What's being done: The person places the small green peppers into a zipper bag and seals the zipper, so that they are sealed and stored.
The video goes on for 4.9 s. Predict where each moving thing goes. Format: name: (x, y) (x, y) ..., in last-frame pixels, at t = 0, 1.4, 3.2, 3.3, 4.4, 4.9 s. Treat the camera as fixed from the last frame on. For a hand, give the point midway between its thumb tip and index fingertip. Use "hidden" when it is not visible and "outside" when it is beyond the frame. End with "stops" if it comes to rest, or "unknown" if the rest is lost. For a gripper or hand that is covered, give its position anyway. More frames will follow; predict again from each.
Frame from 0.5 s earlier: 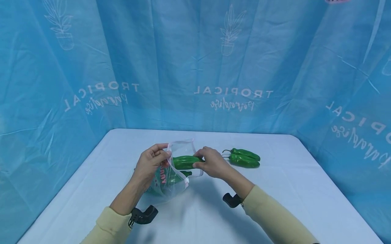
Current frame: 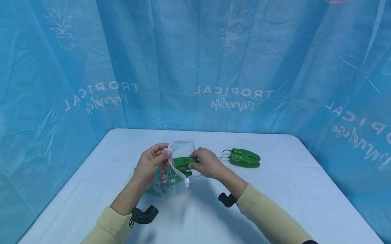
left hand: (167, 149) (167, 147) (163, 140) stops
right hand: (184, 163) (198, 157) (240, 157) (241, 157) (246, 163) (247, 166)

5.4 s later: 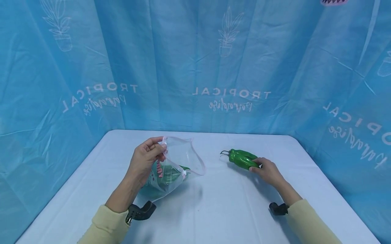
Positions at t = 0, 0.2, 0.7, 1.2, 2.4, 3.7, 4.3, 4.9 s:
small green pepper: (244, 161) (243, 160) (242, 158) (240, 156) (216, 157) (189, 161) (183, 163) (172, 176)
right hand: (246, 165) (246, 164) (245, 162) (244, 160) (219, 160) (189, 161) (182, 163) (178, 164)

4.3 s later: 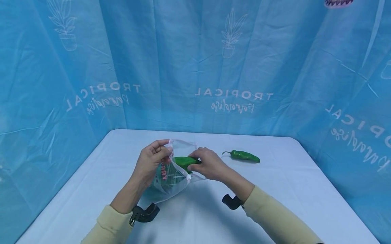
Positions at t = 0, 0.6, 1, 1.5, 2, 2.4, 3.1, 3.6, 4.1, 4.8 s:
small green pepper: (185, 163) (174, 176) hidden hidden hidden hidden hidden hidden hidden hidden
right hand: (184, 163) (181, 164) (186, 161) (200, 156) (216, 153) (225, 152) (238, 152) (242, 151) (244, 153) (246, 158)

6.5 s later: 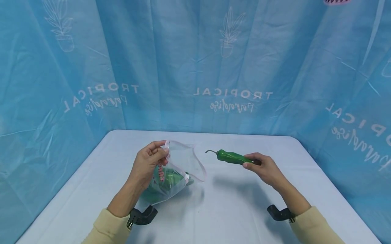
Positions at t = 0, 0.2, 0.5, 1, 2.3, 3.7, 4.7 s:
small green pepper: (236, 159) (232, 159) (225, 161) (209, 158) (187, 161) (184, 174) (184, 174)
right hand: (239, 161) (235, 162) (229, 164) (215, 161) (191, 163) (186, 159) (207, 160)

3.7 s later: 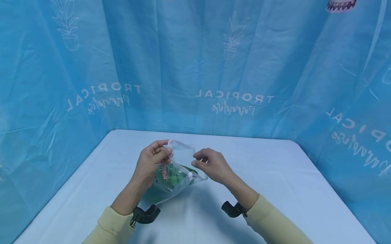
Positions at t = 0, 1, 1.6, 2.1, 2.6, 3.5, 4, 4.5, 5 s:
clear zipper bag: (170, 175) (165, 178) (164, 182) (163, 184) stops
small green pepper: (181, 172) (181, 172) (181, 172) (181, 172) (181, 172) (181, 172) (207, 175) (205, 176) (202, 176)
left hand: (167, 145) (173, 150) (181, 155) (185, 160) (188, 163) (191, 169) (192, 170) stops
right hand: (188, 160) (209, 161) (214, 165) (216, 167) (214, 172) (208, 178) (210, 180) (209, 182) (207, 182)

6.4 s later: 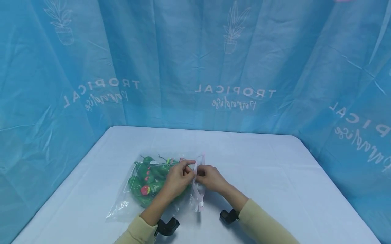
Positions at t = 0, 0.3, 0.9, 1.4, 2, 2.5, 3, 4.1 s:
left hand: (191, 167) (192, 169) (193, 174) (186, 188) (188, 208) (192, 226) (194, 224) (196, 216)
right hand: (189, 175) (196, 175) (205, 179) (209, 185) (208, 196) (205, 205) (202, 207) (197, 210)

